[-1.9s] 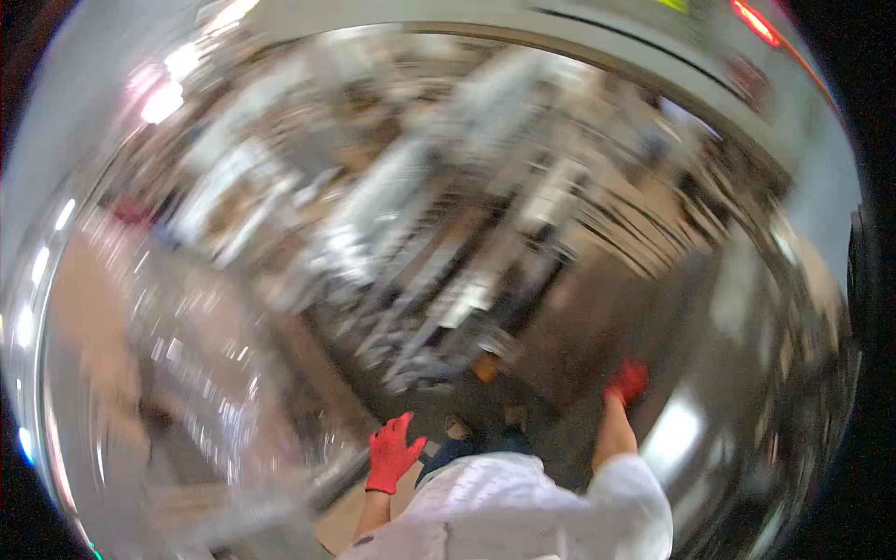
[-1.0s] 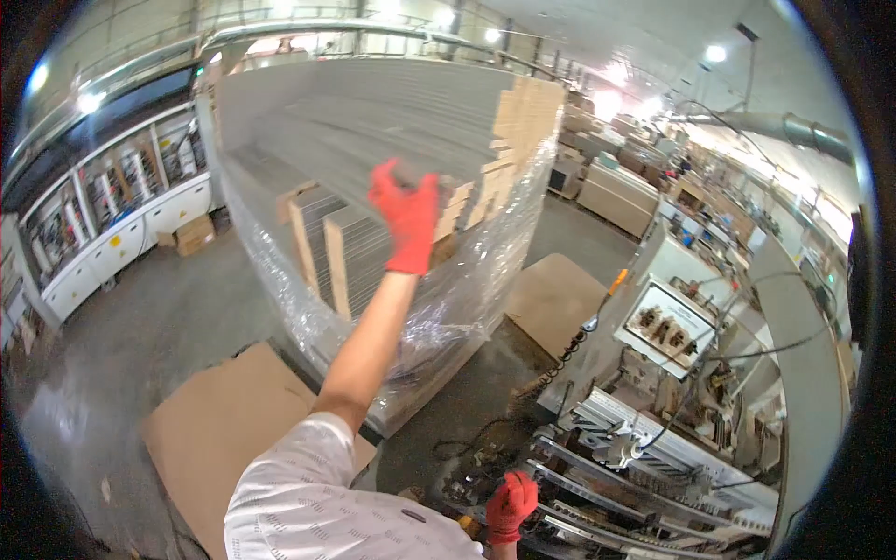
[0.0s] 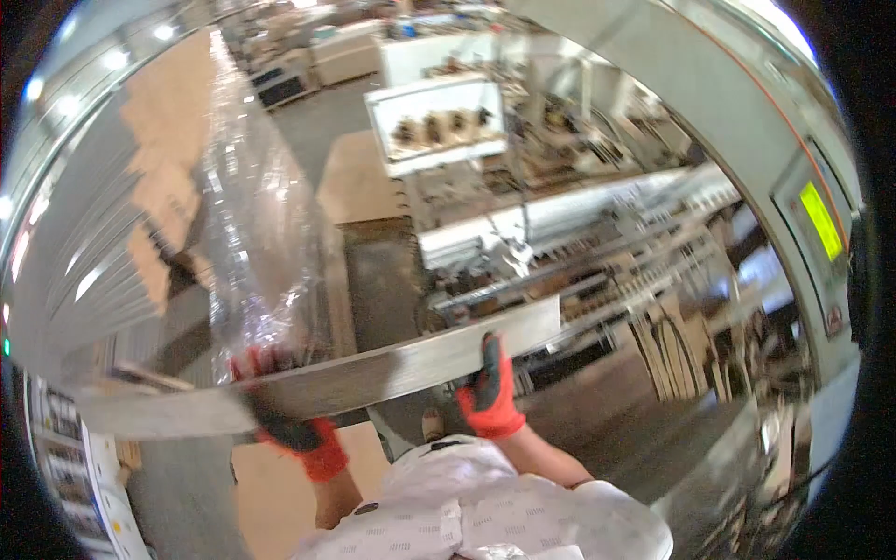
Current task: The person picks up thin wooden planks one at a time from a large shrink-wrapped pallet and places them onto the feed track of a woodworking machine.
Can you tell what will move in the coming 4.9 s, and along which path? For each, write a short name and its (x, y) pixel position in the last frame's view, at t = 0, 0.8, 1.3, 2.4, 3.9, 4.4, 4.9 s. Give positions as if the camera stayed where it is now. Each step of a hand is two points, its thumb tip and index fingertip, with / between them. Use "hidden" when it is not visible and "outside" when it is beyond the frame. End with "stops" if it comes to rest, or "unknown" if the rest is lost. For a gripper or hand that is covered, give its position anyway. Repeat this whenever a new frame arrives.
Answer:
long grey wooden plank: (357, 379) (464, 296) (470, 294) (495, 274) (474, 282) (552, 352) (628, 454)
left hand: (258, 392)/(238, 360) (329, 339)/(333, 334) (341, 340)/(339, 328) (356, 326)/(357, 295) (353, 333)/(352, 306) (402, 407)/(404, 376) (451, 433)/(465, 401)
right hand: (475, 366)/(476, 333) (531, 277)/(537, 277) (541, 280)/(547, 278) (414, 491)/(416, 538) (464, 381)/(465, 370) (450, 364)/(473, 376) (606, 457)/(627, 459)

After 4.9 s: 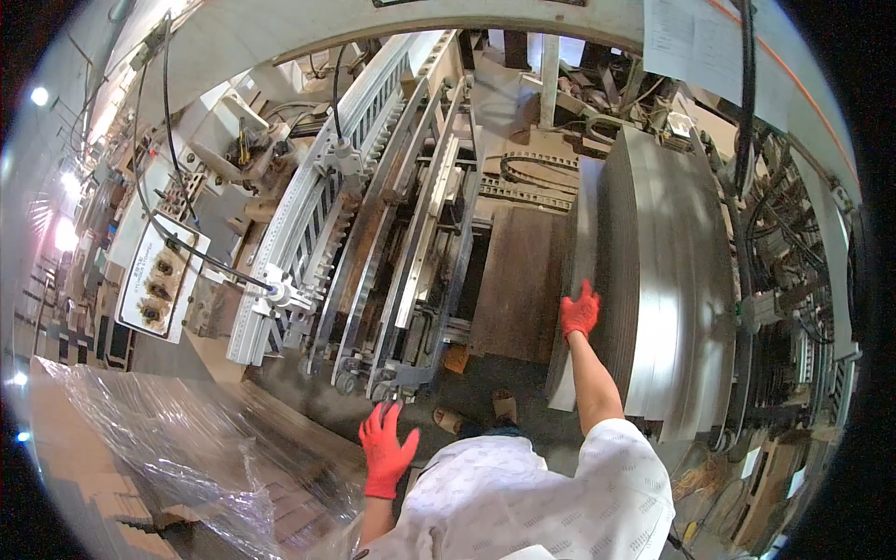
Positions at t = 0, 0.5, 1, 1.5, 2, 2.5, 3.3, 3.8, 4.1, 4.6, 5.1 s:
long grey wooden plank: hidden hidden outside hidden (213, 558) (324, 400) (328, 326) (329, 325) (322, 333) (329, 320) (330, 321)
left hand: (418, 432)/(396, 404) (269, 510)/(245, 524) (134, 514)/(131, 550) outside outside/(186, 547) (271, 540)/(256, 522) (305, 448)/(304, 442) (302, 452)/(301, 445) (305, 444)/(308, 435) (305, 455)/(285, 448) (307, 457)/(285, 449)
right hand: (567, 299)/(586, 281) (525, 274)/(525, 271) (372, 402)/(360, 405) (374, 421)/(369, 415) (315, 506)/(280, 484) (407, 243)/(405, 250) (368, 247)/(369, 237) (375, 246)/(373, 233) (373, 268)/(366, 252) (378, 300)/(372, 294) (379, 299)/(373, 293)

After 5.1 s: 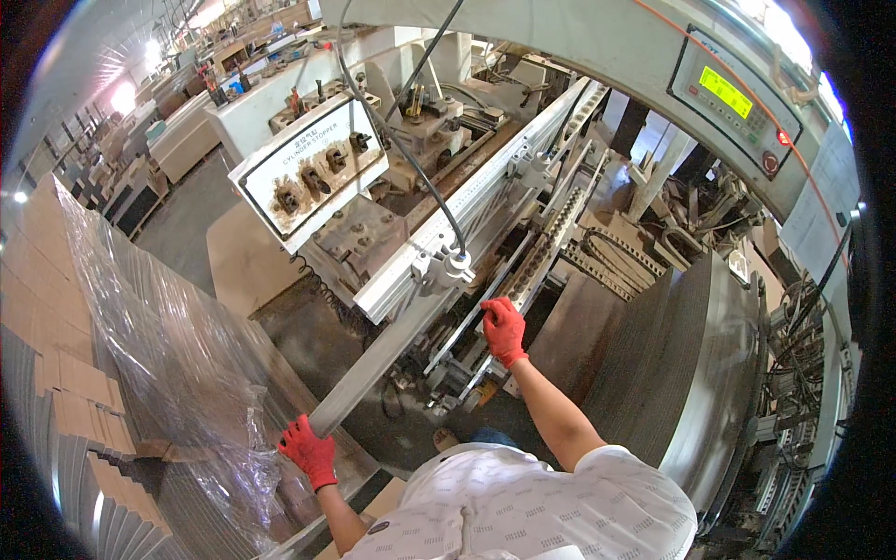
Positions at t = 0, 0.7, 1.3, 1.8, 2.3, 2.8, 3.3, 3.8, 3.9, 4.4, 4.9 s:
long grey wooden plank: (420, 311) (418, 303) (505, 316) (643, 353) hidden hidden hidden hidden hidden hidden hidden
long grey wooden plank: hidden hidden hidden hidden hidden hidden hidden (299, 542) (330, 516) (420, 348) (414, 311)
left hand: (324, 435)/(305, 419) (332, 422)/(313, 397) (394, 446)/(381, 424) (505, 445)/(503, 410) (368, 449)/(336, 437) (103, 473)/(96, 517) outside/(129, 552) (303, 546)/(250, 527) (337, 519)/(285, 498) (306, 472)/(302, 461) (308, 437)/(315, 427)
right hand: (488, 313)/(485, 305) (463, 323)/(461, 317) (428, 381)/(452, 372) (621, 368)/(648, 362) (615, 340)/(613, 336) (521, 370)/(519, 359) (473, 426)/(465, 422) (434, 460)/(418, 439) (457, 425)/(446, 393) (495, 256)/(500, 265) (466, 256)/(474, 247)

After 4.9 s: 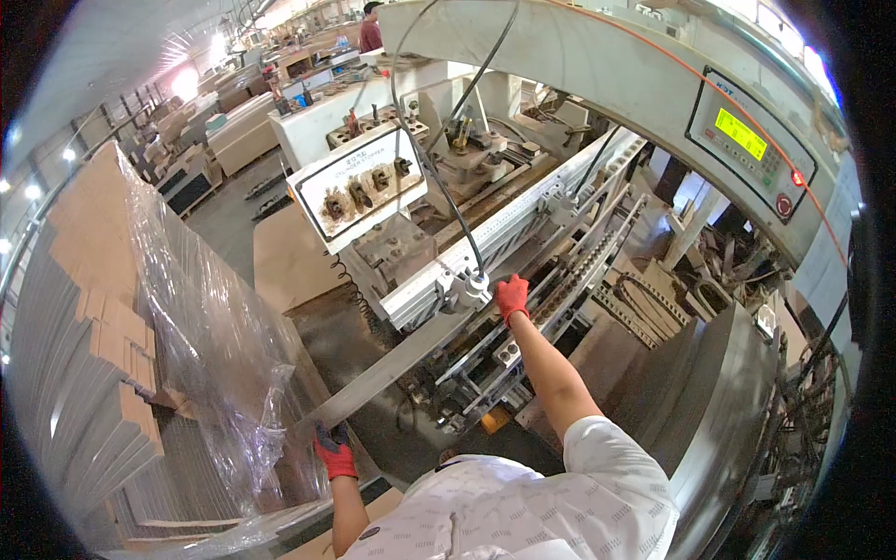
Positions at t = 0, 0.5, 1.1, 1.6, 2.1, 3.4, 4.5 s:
long grey wooden plank: (441, 328) (442, 329) (444, 333) (446, 330) (442, 327) (497, 316) (650, 405)
left hand: (318, 423)/(327, 415) (321, 428)/(326, 420) (367, 430)/(369, 425) (344, 418)/(333, 401) (341, 416)/(331, 402) (377, 465)/(362, 444) (517, 455)/(521, 423)
right hand: (499, 285)/(507, 277) (510, 288)/(516, 277) (522, 317)/(524, 300) (526, 328)/(523, 323) (521, 327)/(518, 326) (457, 417)/(475, 401) (632, 443)/(643, 431)

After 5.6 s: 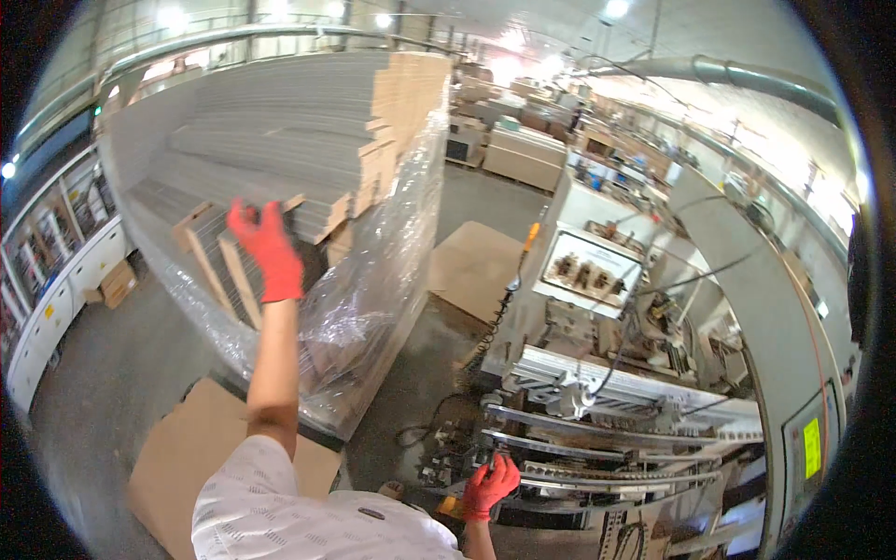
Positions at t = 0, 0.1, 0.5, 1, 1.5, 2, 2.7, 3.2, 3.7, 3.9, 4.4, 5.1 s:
long grey wooden plank: (224, 182) (216, 189) (302, 253) (424, 389) (508, 421) (519, 410) (523, 413) (513, 409) (512, 410) (516, 409) (512, 403) (539, 459)
left hand: (268, 204)/(244, 201) (266, 209)/(247, 193) (345, 278)/(365, 266) (345, 333)/(351, 305) (364, 369)/(367, 371) (384, 364)/(387, 364) (390, 376)/(394, 379) (391, 383)/(398, 363) (390, 381)/(398, 361) (395, 381)/(404, 360) (414, 381)/(425, 364) (393, 415)/(413, 401)
right hand: (489, 468)/(497, 457) (483, 477)/(491, 468) (453, 453)/(455, 446) (536, 463)/(567, 454) (585, 442)/(588, 444) (577, 430)/(585, 430) (584, 438)/(591, 435) (571, 454)/(575, 450) (578, 459)/(582, 455) (577, 457)/(583, 452) (557, 455)/(561, 448) (473, 447)/(484, 457)

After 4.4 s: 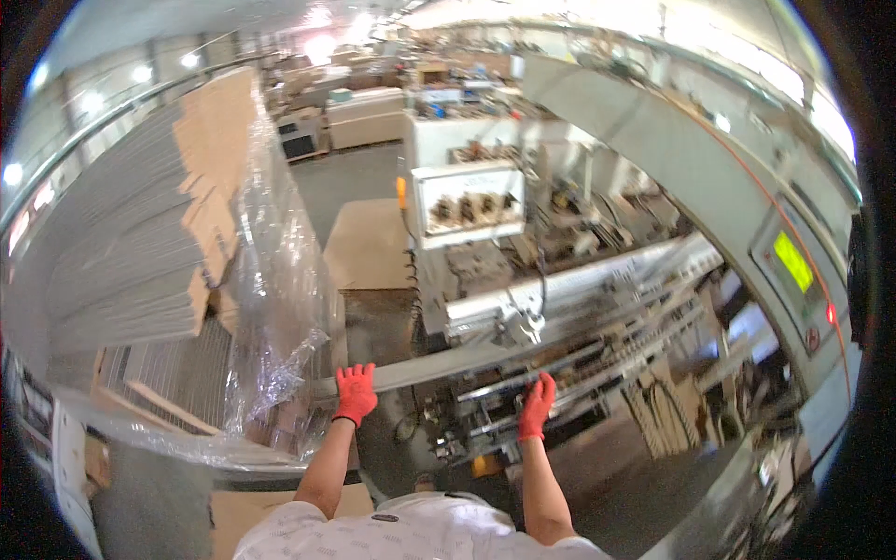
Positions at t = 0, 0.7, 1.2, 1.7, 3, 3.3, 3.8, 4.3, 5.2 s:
long grey wooden plank: (469, 356) (526, 390) (642, 493) hidden hidden hidden hidden hidden hidden
long grey wooden plank: hidden hidden hidden hidden (199, 393) (316, 424) (485, 398) (474, 360) (479, 358)
left hand: (370, 389)/(370, 367) (373, 430)/(380, 408) (505, 488)/(528, 466) (445, 446)/(449, 419) (259, 401)/(255, 362) (292, 421)/(255, 389) (317, 419)/(309, 411) (308, 397)/(307, 391) (324, 396)/(310, 389)
right hand: (540, 379)/(539, 371) (458, 419)/(475, 419) (624, 489)/(647, 501) (625, 510)/(629, 509) (449, 434)/(450, 420) (456, 441)/(456, 409) (572, 369)/(572, 373) (532, 342)/(548, 342) (542, 351)/(550, 339)

